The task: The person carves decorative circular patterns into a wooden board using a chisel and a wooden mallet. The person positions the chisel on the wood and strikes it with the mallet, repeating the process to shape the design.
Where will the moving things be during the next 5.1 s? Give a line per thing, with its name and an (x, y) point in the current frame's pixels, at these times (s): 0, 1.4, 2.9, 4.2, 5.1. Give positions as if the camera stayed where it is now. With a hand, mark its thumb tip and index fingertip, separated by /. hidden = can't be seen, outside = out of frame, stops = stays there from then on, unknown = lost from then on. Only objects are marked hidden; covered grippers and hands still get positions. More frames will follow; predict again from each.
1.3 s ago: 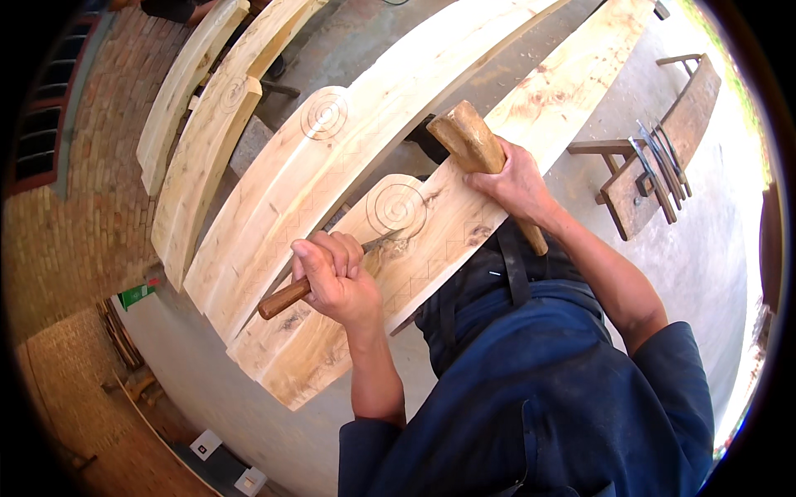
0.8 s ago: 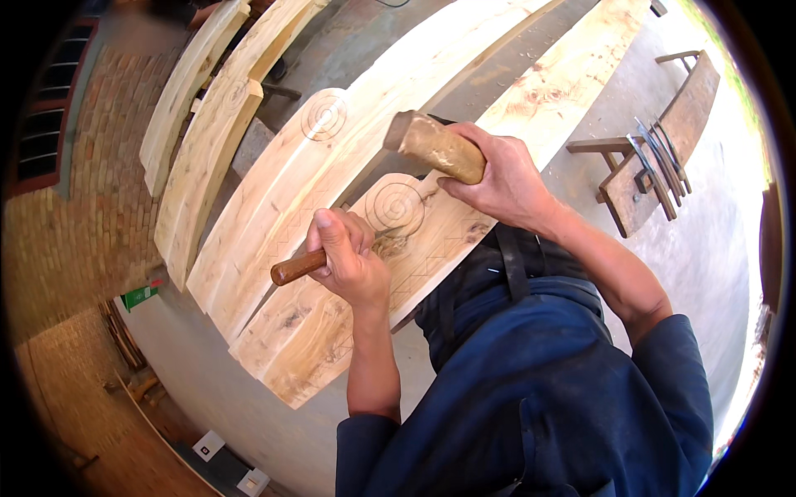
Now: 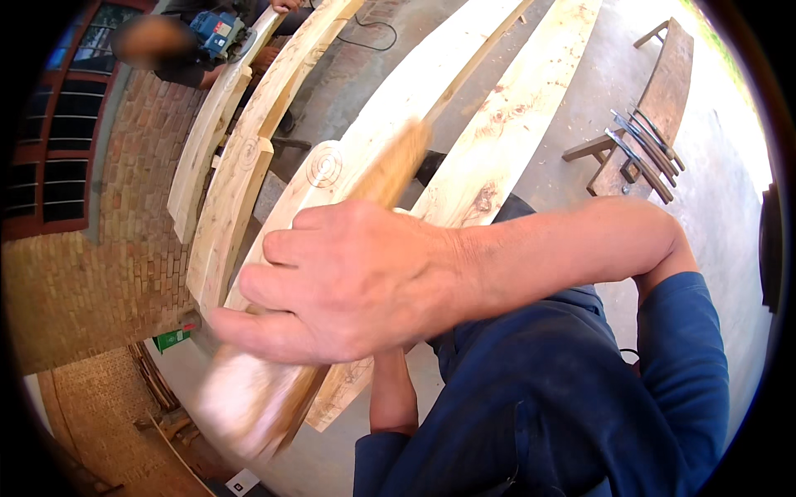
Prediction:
wooden mallet: (311, 304) (474, 187) (474, 187) (227, 289) (367, 210)
left hand: (352, 260)/(338, 258) (290, 258)/(323, 285) unknown
right hand: (309, 307)/(279, 292) (461, 204)/(463, 185) (461, 203)/(463, 184) (299, 250)/(273, 219) (368, 200)/(342, 183)

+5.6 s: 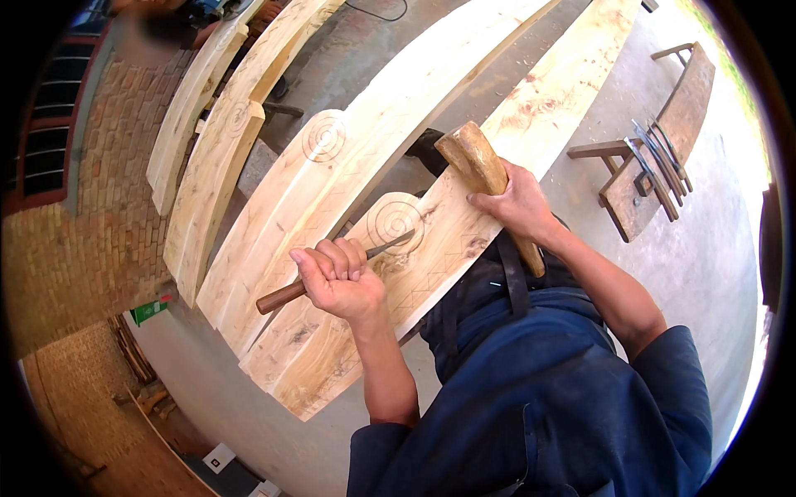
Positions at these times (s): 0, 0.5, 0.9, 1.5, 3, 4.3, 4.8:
wooden-handled carving chisel: (336, 270) (336, 266) (335, 265) (343, 273) (450, 241) (405, 242) (327, 277)
wooden mallet: (488, 183) (488, 183) (489, 183) (473, 175) (724, 315) (556, 195) (513, 168)
left hand: (286, 254)/(327, 278) (288, 249)/(325, 274) (286, 246)/(326, 272) (324, 236)/(356, 269) (465, 201)/(451, 241) (395, 200)/(403, 243) (297, 252)/(335, 276)
right hand: (475, 197)/(478, 172) (476, 197)/(480, 172) (475, 197)/(480, 172) (465, 200)/(470, 164) (655, 254)/(691, 161) (522, 167)/(541, 81) (495, 181)/(503, 178)

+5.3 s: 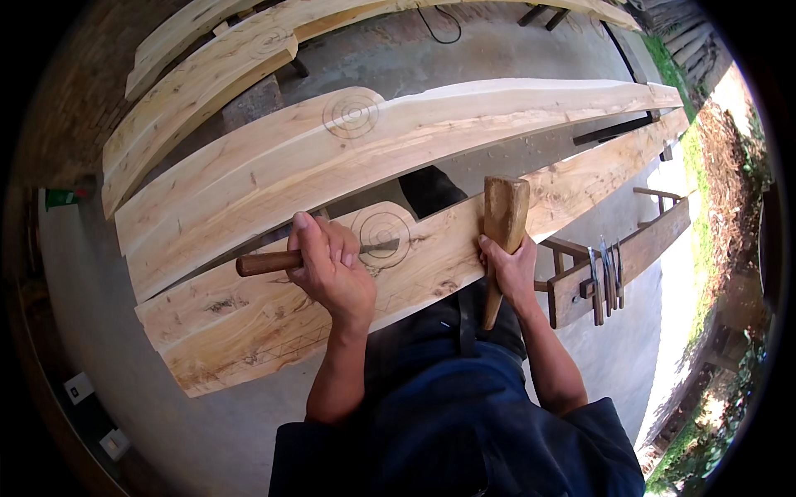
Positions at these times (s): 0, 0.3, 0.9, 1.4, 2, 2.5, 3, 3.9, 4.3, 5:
wooden-handled carving chisel: (318, 256) (327, 225) (328, 265) (456, 296) (456, 282) (464, 268) (458, 252) (467, 285) (472, 286) (466, 271)
wooden mallet: (502, 236) (503, 236) (502, 235) (609, 350) (667, 390) (580, 299) (576, 231) (635, 253) (611, 248) (591, 238)
left hand: (295, 213)/(323, 252) (322, 178)/(341, 220) (317, 227)/(341, 260) (507, 280)/(460, 294) (502, 253)/(462, 281) (517, 245)/(478, 270) (508, 223)/(467, 257) (526, 277)/(484, 296) (530, 274)/(485, 297) (516, 248)/(480, 274)
right hand: (483, 238)/(489, 238) (483, 238)/(489, 238) (482, 238)/(488, 234) (552, 332)/(592, 290) (646, 379)/(715, 346) (567, 278)/(611, 236) (616, 253)/(656, 198) (589, 255)/(612, 234) (561, 265)/(579, 248) (551, 266)/(570, 247)

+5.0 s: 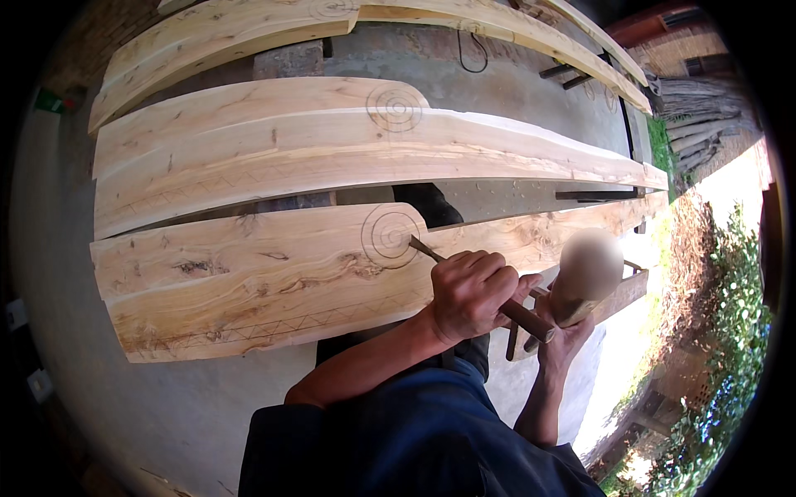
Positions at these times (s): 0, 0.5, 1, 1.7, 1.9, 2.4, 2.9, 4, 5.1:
wooden-handled carving chisel: (481, 288) (486, 256) (488, 268) (484, 250) (488, 279) (491, 269) (487, 254) (487, 264) (487, 223)
wooden mallet: (580, 283) (581, 285) (613, 295) (588, 243) (654, 299) (633, 299) (600, 253) (610, 282) (654, 217)
left hand: (530, 277)/(495, 293) (543, 237)/(508, 256) (537, 248)/(503, 269) (520, 231)/(502, 245) (534, 269)/(502, 284) (535, 251)/(502, 271) (529, 233)/(498, 256) (534, 246)/(499, 267) (521, 196)/(496, 219)
right hand: (540, 300)/(558, 287) (542, 299)/(557, 287) (587, 295)/(613, 285) (599, 268)/(647, 239) (607, 282)/(650, 265) (597, 292)/(634, 272) (594, 261)/(631, 229) (569, 286)/(587, 277) (638, 230)/(671, 197)

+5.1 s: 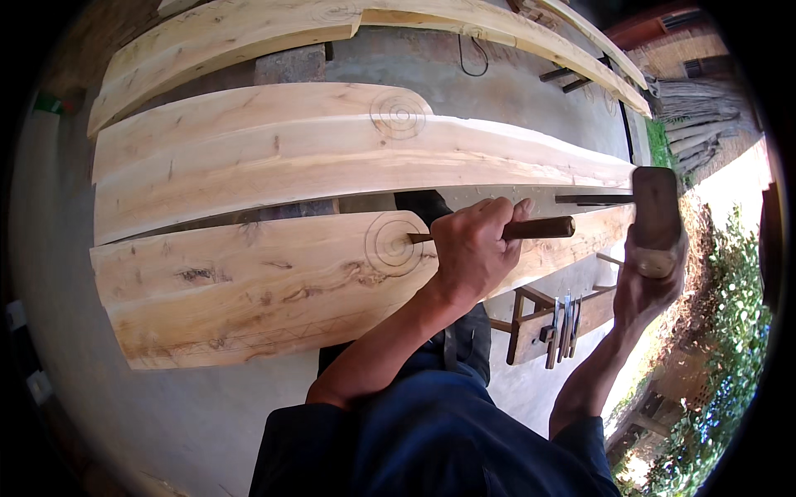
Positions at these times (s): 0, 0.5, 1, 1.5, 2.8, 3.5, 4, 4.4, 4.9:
wooden-handled carving chisel: (491, 232) (496, 236) (496, 281) (494, 246) (489, 232) (478, 218) (476, 196) (471, 202) (478, 204)
wooden mallet: (655, 226) (688, 290) (539, 273) (522, 278) (522, 275) (574, 182) (577, 165) (596, 149) (692, 211)
left hand: (525, 206)/(501, 228) (530, 210)/(501, 235) (540, 271)/(507, 287) (537, 224)/(506, 241) (523, 207)/(498, 227) (500, 187)/(480, 217) (524, 204)/(510, 212) (521, 201)/(475, 222) (520, 209)/(473, 224)
right hand: (639, 238)/(672, 206) (653, 254)/(684, 234) (529, 272)/(518, 275) (505, 270)/(503, 272) (505, 270)/(504, 273) (577, 203)/(600, 157) (597, 191)/(630, 141) (616, 178)/(638, 142) (635, 193)/(659, 168)

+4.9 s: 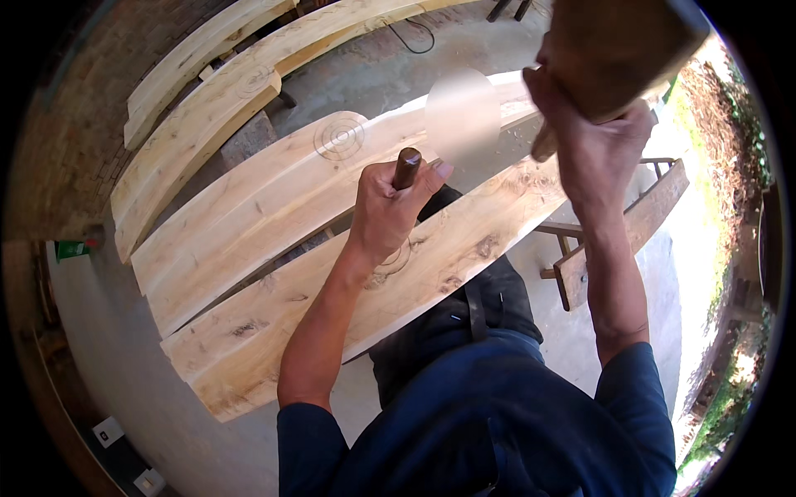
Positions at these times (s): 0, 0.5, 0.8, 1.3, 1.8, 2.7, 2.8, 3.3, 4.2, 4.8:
wooden-handled carving chisel: (400, 188) (428, 198) (331, 191) (329, 192) (350, 177) (359, 189) (358, 184) (358, 191) (343, 254) (345, 250)
wooden mallet: (609, 60) (499, 215) (490, 218) (493, 219) (490, 219) (427, 59) (526, 72) (433, 111) (474, 201) (474, 201)
left hand: (444, 170)/(407, 206) (476, 188)/(434, 211) (347, 143)/(337, 197) (339, 144)/(331, 197) (374, 141)/(368, 184) (386, 150)/(371, 197) (384, 148)/(372, 195) (382, 156)/(371, 203) (316, 243)/(340, 266) (325, 240)/(344, 263)
right hand: (527, 87)/(530, 43) (479, 222)/(485, 217) (473, 224)/(480, 223) (474, 224)/(481, 224) (474, 224)/(481, 224) (459, 56)/(451, 10) (484, 6)/outside (439, 106)/(429, 93) (461, 215)/(466, 199) (461, 215)/(466, 203)

